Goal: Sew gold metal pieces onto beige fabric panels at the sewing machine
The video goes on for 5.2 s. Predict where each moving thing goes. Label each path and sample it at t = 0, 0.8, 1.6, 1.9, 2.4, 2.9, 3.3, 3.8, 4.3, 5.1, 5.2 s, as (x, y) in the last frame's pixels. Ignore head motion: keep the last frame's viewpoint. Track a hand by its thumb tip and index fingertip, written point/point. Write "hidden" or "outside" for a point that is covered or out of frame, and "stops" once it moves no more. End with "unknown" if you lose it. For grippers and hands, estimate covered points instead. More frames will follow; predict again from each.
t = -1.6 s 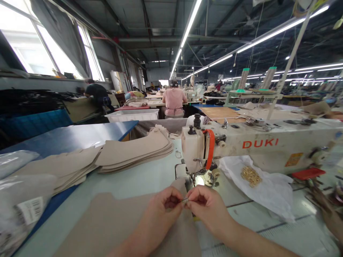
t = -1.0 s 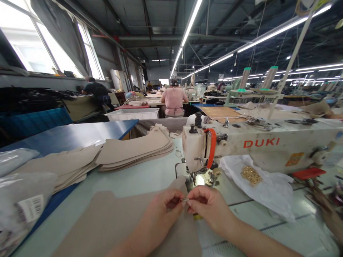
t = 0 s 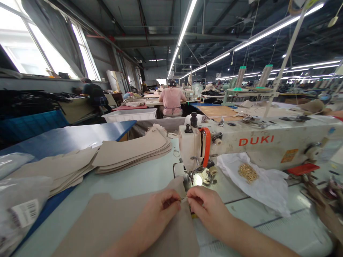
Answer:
beige fabric panel: (126, 227) (126, 227) (126, 239) (126, 238) (128, 238) (125, 237) stops
gold metal ring with beige fabric loop: (183, 199) (179, 196) (184, 190) (185, 192) (186, 192) (188, 201) (186, 201) (188, 201) (187, 200) (186, 194) (186, 194)
left hand: (178, 205)/(180, 211) (175, 214)/(179, 197) (180, 200)/(185, 207) (181, 200)/(186, 206) (182, 199)/(186, 205) (183, 199)/(185, 206) (183, 199)/(186, 204) (186, 196)/(188, 203) (185, 197)/(187, 202) stops
right hand: (191, 200)/(189, 206) (187, 198)/(187, 203) (188, 194)/(186, 201) (194, 204)/(191, 207) (193, 205)/(191, 206) (201, 228)/(198, 226) (190, 224)/(189, 223) (190, 224)/(189, 223) (191, 224)/(190, 223) (191, 215)/(189, 213) (191, 215)/(189, 213)

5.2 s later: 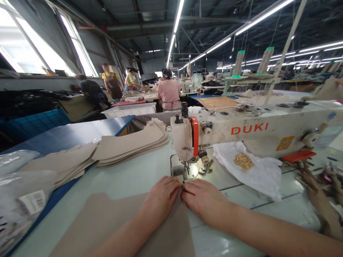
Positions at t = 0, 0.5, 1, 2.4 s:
beige fabric panel: (126, 223) (132, 216) (145, 196) (148, 194)
gold metal ring with beige fabric loop: (181, 183) (185, 180) (187, 169) (187, 171)
left hand: (179, 187)/(183, 191) (183, 184)/(187, 186) (187, 171)/(190, 175) (183, 182)/(189, 174)
right hand: (185, 202)/(184, 200) (188, 196)/(188, 196) (192, 184)/(190, 183) (191, 190)/(192, 189)

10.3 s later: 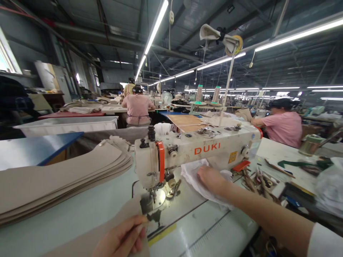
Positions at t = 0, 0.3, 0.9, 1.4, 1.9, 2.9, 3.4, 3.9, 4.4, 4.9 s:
gold metal ring: hidden (200, 171) (167, 224) (153, 224) (153, 223) (146, 224) (148, 225) (146, 225) (144, 231) (143, 230)
small beige fabric strip: hidden hidden (147, 231) (149, 230) (147, 227) (142, 228) (147, 228) (146, 230) (143, 233) (139, 235)
right hand: (196, 178)/(197, 177) (199, 173)/(197, 173) (166, 223)/(169, 222) (153, 233)/(153, 227) (153, 227)/(153, 226) (150, 224)/(149, 223) (151, 229)/(152, 227) (150, 228)/(150, 223) (143, 233)/(146, 227) (142, 230)/(148, 226)

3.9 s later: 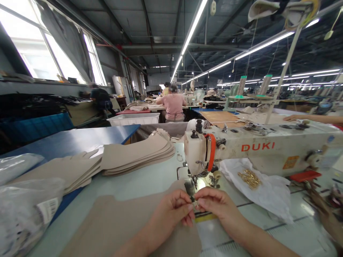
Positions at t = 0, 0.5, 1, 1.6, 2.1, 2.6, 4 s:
gold metal ring: (195, 201) (192, 204) (191, 203) (190, 208) (190, 209) (191, 202) (183, 199)
small beige fabric strip: (194, 204) (192, 206) (189, 206) (189, 211) (190, 211) (192, 203) (187, 198)
left hand: (197, 205)/(190, 206) (194, 203)/(188, 205) (194, 204)/(190, 205) (184, 214)/(188, 213) (183, 213)/(186, 212) (191, 207)/(189, 204) (181, 218)/(183, 199)
right hand: (199, 203)/(196, 200) (193, 206)/(193, 203) (192, 203)/(194, 202) (195, 219)/(196, 215) (196, 212)/(196, 216) (194, 208)/(197, 206) (188, 202)/(191, 204)

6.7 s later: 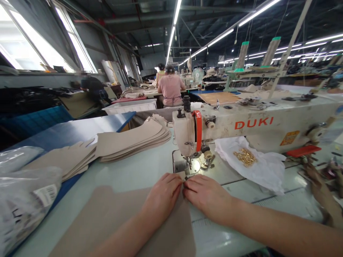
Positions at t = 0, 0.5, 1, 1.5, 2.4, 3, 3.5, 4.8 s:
beige fabric panel: (126, 218) (142, 200) (147, 190) (142, 196) (145, 192) (147, 191) (145, 192) (49, 162)
small beige fabric strip: (183, 181) (189, 170) (190, 164) (190, 165) (189, 168) (189, 166) (188, 166) hidden
left hand: (180, 185)/(185, 187) (188, 172)/(191, 175) (188, 167)/(192, 169) (188, 166)/(191, 170) (185, 175)/(189, 168) (186, 172)/(190, 166) (185, 174)/(190, 168) (138, 143)/(132, 137)
right hand: (187, 198)/(186, 197) (194, 185)/(193, 184) (195, 178)/(192, 177) (195, 178)/(191, 177) (194, 185)/(194, 183) (194, 181)/(193, 180) (194, 183)/(192, 182) (190, 189)/(184, 191)

